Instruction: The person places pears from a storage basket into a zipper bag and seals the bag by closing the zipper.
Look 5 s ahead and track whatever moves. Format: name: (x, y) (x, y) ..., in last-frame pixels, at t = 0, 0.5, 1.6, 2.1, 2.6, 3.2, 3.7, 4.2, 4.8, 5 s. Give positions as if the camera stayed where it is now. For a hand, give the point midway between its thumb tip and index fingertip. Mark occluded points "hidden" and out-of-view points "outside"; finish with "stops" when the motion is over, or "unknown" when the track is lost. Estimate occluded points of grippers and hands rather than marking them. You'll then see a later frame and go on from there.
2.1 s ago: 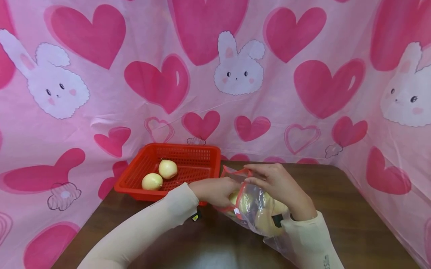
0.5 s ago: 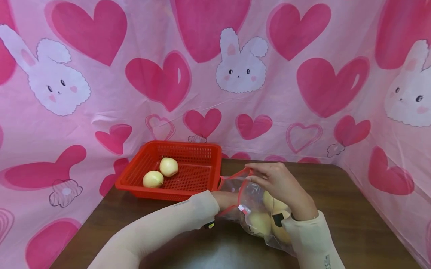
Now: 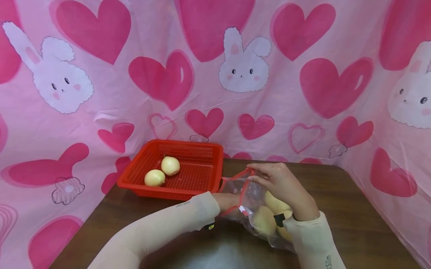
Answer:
right hand: (249, 176) (249, 176) (251, 174) (255, 173) (256, 173) stops

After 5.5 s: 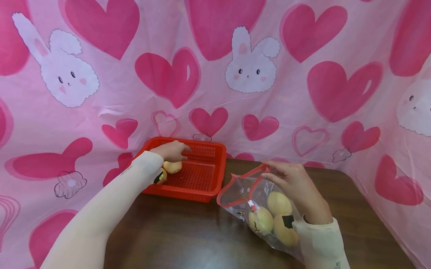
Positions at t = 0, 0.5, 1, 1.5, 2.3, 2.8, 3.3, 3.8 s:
pale yellow pear: (172, 165) (172, 165) (172, 165) (175, 164) (176, 164) (174, 161) (179, 157) (182, 154)
left hand: (189, 157) (185, 159) (180, 162) (179, 165) (176, 169) (175, 165) (179, 161) (182, 158)

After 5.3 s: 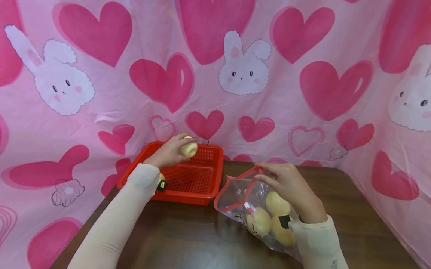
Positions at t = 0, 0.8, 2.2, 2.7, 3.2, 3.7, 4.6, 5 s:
pale yellow pear: (188, 147) (189, 149) (208, 170) (214, 177) (219, 186) (225, 193) (227, 189) (231, 187)
left hand: (193, 152) (194, 154) (212, 177) (218, 185) (224, 194) (231, 197) (234, 189) (238, 187)

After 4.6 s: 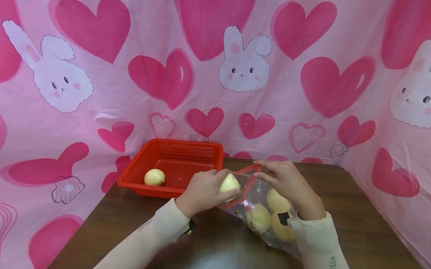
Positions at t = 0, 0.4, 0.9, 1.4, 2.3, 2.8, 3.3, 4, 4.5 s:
pale yellow pear: (228, 187) (231, 185) (238, 192) (245, 191) (254, 191) (257, 192) (259, 194) (260, 195) (262, 199)
left hand: (234, 186) (238, 185) (246, 195) (251, 193) (258, 192) (263, 195) (266, 195) (260, 196) (257, 194)

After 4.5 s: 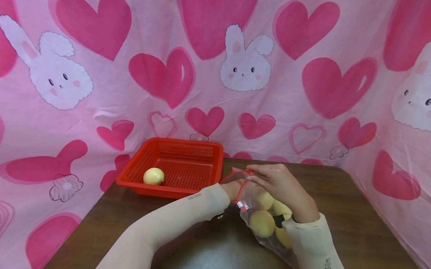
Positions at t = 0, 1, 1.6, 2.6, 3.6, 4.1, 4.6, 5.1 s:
left hand: (256, 195) (264, 201) (254, 205) (239, 207) (232, 205) (227, 201) (212, 193) (198, 187)

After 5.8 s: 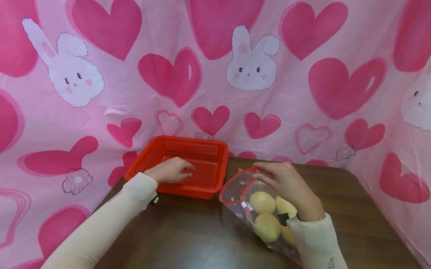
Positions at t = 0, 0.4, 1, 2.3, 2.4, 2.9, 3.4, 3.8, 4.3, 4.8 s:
left hand: (193, 176) (188, 173) (182, 169) (168, 172) stops

